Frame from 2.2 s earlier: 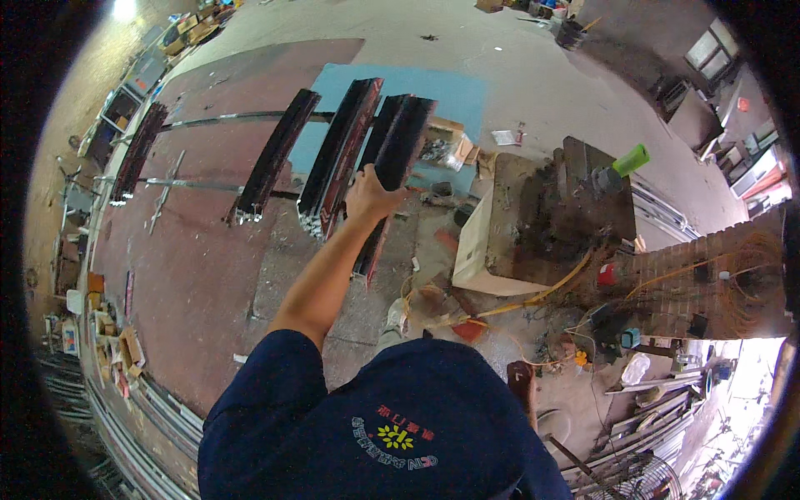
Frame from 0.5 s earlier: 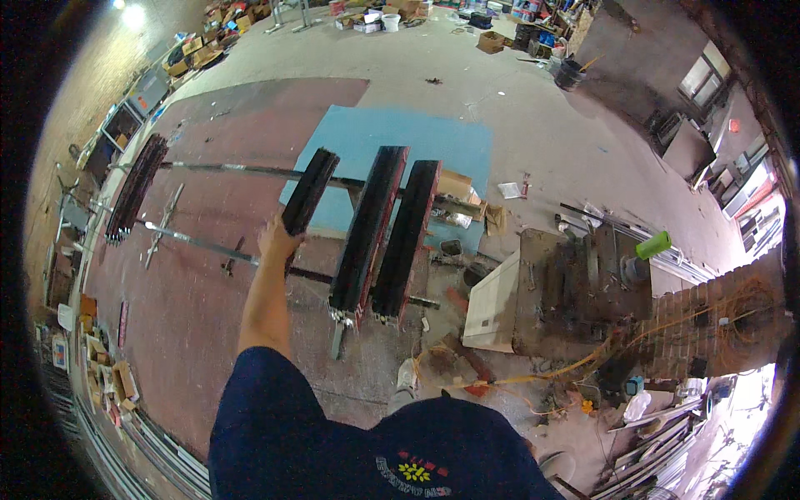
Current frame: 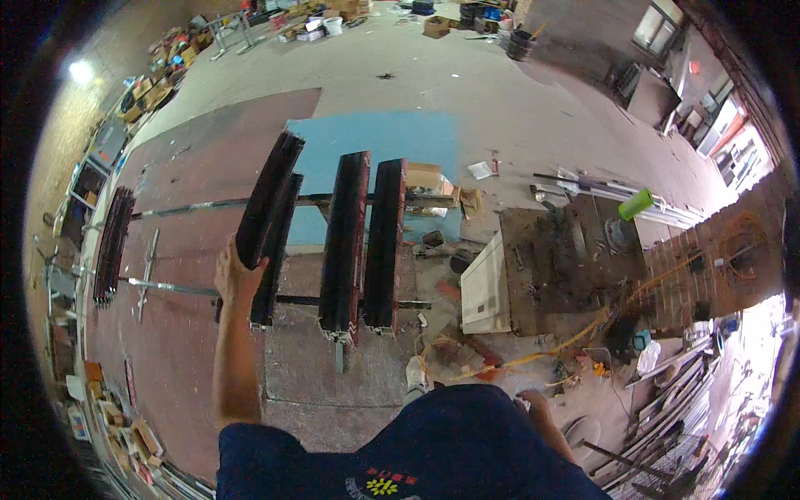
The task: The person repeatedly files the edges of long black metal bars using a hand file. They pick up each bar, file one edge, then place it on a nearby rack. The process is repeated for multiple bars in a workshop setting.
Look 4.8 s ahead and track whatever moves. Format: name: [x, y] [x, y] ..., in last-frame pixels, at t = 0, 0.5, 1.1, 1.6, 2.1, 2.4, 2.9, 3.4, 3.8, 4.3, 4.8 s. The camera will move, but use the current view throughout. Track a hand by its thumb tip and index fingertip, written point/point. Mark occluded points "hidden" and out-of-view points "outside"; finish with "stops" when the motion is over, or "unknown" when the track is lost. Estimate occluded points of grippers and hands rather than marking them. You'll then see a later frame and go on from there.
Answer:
long black metal bar: [266, 203] [492, 358] [542, 452] outside outside [534, 495] [591, 417] [592, 382] [590, 381] [590, 375] [591, 372]
left hand: [262, 261]/[232, 236] [436, 363]/[487, 333] [560, 461]/[585, 455] [452, 392]/[447, 375] [497, 401]/[491, 385] [502, 403]/[498, 392] [598, 372]/[583, 366] [598, 320]/[574, 316] [595, 316]/[570, 312] [590, 310]/[565, 315] [588, 310]/[564, 313]
right hand: [517, 402]/[519, 395] [525, 386]/[539, 364] [543, 476]/[530, 479] outside outside [541, 496]/outside [597, 432]/[592, 429] [595, 408]/[583, 410] [596, 404]/[584, 409] stops

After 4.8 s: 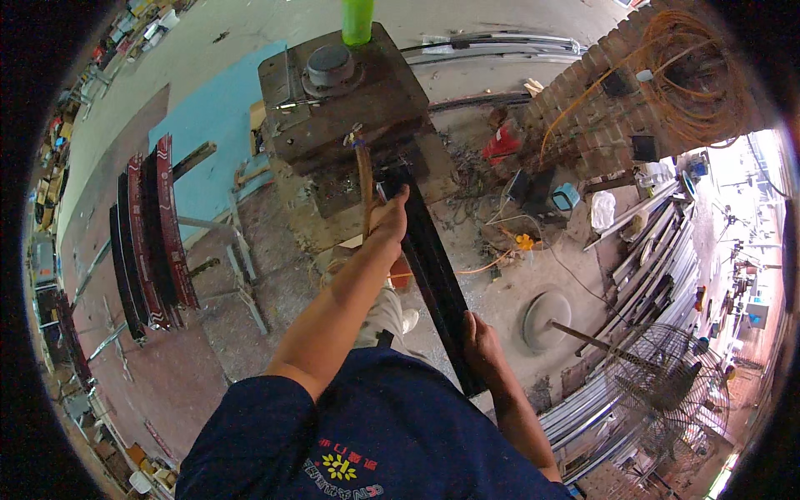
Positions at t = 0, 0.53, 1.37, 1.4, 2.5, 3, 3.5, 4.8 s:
long black metal bar: [435, 275] [429, 272] [515, 277] [516, 280] [494, 295] [452, 281] [453, 275] [452, 271]
left hand: [405, 186]/[387, 200] [399, 181]/[384, 190] [539, 279]/[537, 273] [542, 285]/[543, 280] [473, 244]/[473, 237] [425, 205]/[412, 211] [422, 198]/[408, 199] [415, 197]/[404, 205]
right hand: [470, 315]/[464, 323] [463, 308]/[459, 313] [496, 302]/[509, 290] [497, 303]/[510, 290] [514, 359]/[531, 346] [481, 342]/[487, 343] [483, 336]/[489, 340] [491, 341]/[495, 348]

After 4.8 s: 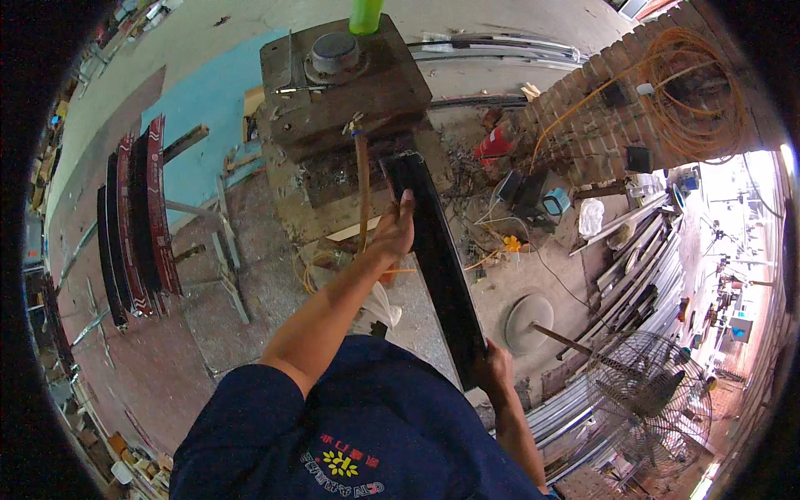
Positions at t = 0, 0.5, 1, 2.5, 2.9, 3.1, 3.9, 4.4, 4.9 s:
long black metal bar: [441, 269] [439, 267] [432, 250] [198, 289] [142, 203] [146, 197] [153, 212] stops
long black metal bar: [108, 257] [108, 257] [108, 257] [108, 257] [108, 257] [108, 257] [108, 257] [112, 252] [89, 233]
left hand: [409, 192]/[395, 200] [410, 192]/[396, 194] [421, 203]/[404, 199] [189, 344]/[167, 300] [158, 226]/[132, 218] [158, 209]/[133, 208] [99, 236]/[88, 237] [120, 258]/[115, 258] [84, 303]/[76, 307]
right hand: [477, 341]/[480, 348] [473, 344]/[477, 336] [450, 308]/[452, 306] [428, 346]/[432, 340] [418, 341]/[420, 341] [417, 341]/[419, 342] [414, 328]/[415, 331] [424, 345]/[420, 349] [295, 363]/[291, 350]

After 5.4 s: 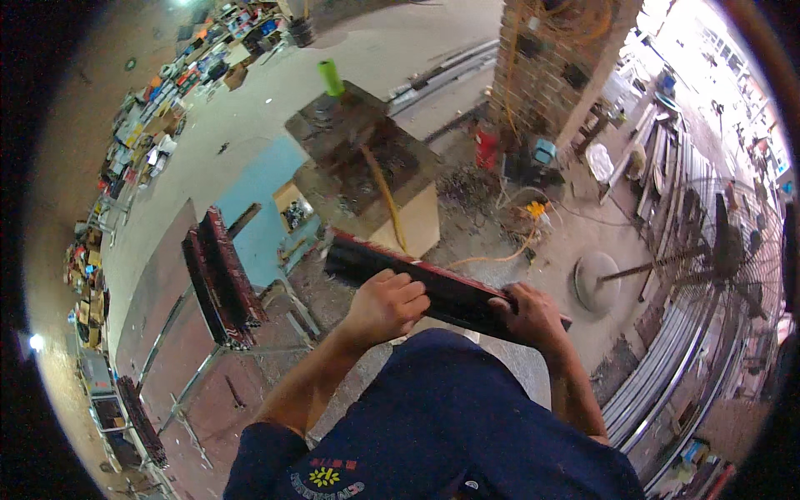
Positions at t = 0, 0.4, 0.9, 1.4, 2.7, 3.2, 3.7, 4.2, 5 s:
long black metal bar: [444, 290] [540, 346] [544, 403] [532, 416] [455, 235] [454, 228] stops
left hand: [414, 315]/[414, 310] [497, 319]/[502, 300] [363, 354]/[359, 344] [428, 301]/[426, 293] [415, 185]/[402, 200] [405, 185]/[398, 196] [415, 184]/[405, 198] [411, 183]/[398, 203] [415, 188]/[405, 205]
right hand: [497, 304]/[504, 295] [563, 366]/[557, 377] [555, 407]/[554, 415] [540, 423]/[541, 427] [500, 261]/[502, 275] [496, 247]/[496, 260] [502, 251]/[504, 267] [501, 248]/[506, 265] [504, 254]/[507, 269]

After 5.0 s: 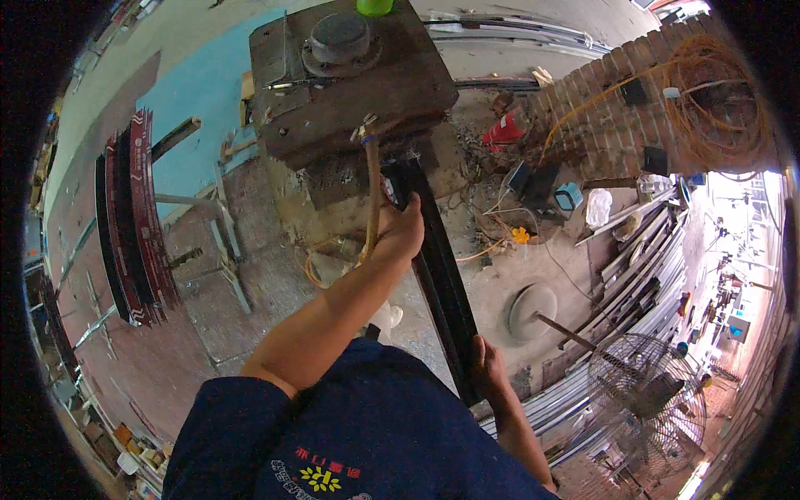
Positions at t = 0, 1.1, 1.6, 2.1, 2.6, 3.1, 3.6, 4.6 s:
long black metal bar: [441, 278] [417, 245] [478, 287] [550, 334] [522, 358] [469, 307] [446, 273] [453, 275]
left hand: [412, 197]/[386, 203] [402, 203]/[376, 190] [490, 275]/[485, 255] [548, 365]/[548, 348] [491, 329]/[504, 319] [471, 277]/[451, 265] [420, 192]/[409, 185] [422, 179]/[401, 183]
right hand: [475, 338]/[469, 345] [443, 297]/[440, 294] [477, 321]/[488, 312] [521, 342]/[541, 328] [524, 375]/[516, 356] [482, 357]/[484, 353] [475, 333]/[480, 337] [483, 328]/[485, 331]

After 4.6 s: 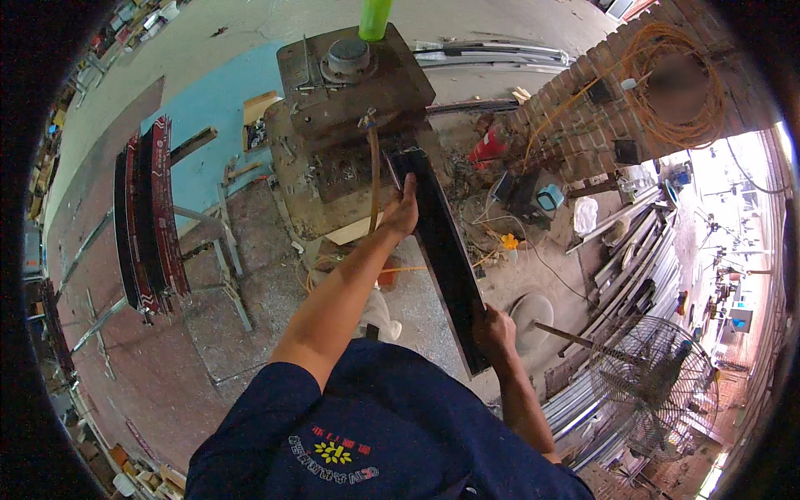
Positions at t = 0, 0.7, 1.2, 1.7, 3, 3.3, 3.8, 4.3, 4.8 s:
long black metal bar: [445, 259] [444, 256] [452, 271] [389, 323] [165, 210] [177, 194] [176, 206] [157, 211] [82, 313]
bundle of black metal bars: [132, 227] [132, 227] [132, 227] [132, 227] [132, 227] [132, 227] [133, 227] [121, 234] [82, 353]
left hand: [412, 173]/[394, 184] [410, 170]/[397, 182] [445, 216]/[423, 220] [367, 352]/[354, 348] [151, 364]/[147, 350] [139, 353]/[141, 345] [128, 236]/[147, 235] [120, 221]/[144, 211] [76, 336]/[84, 315]
right hand: [477, 308]/[480, 314] [477, 307]/[477, 306] [464, 314]/[465, 308] [456, 345]/[462, 338] [157, 210]/[169, 193] [174, 190]/[187, 182] [180, 179]/[174, 196] [158, 181]/[161, 195] [68, 290]/[75, 299]

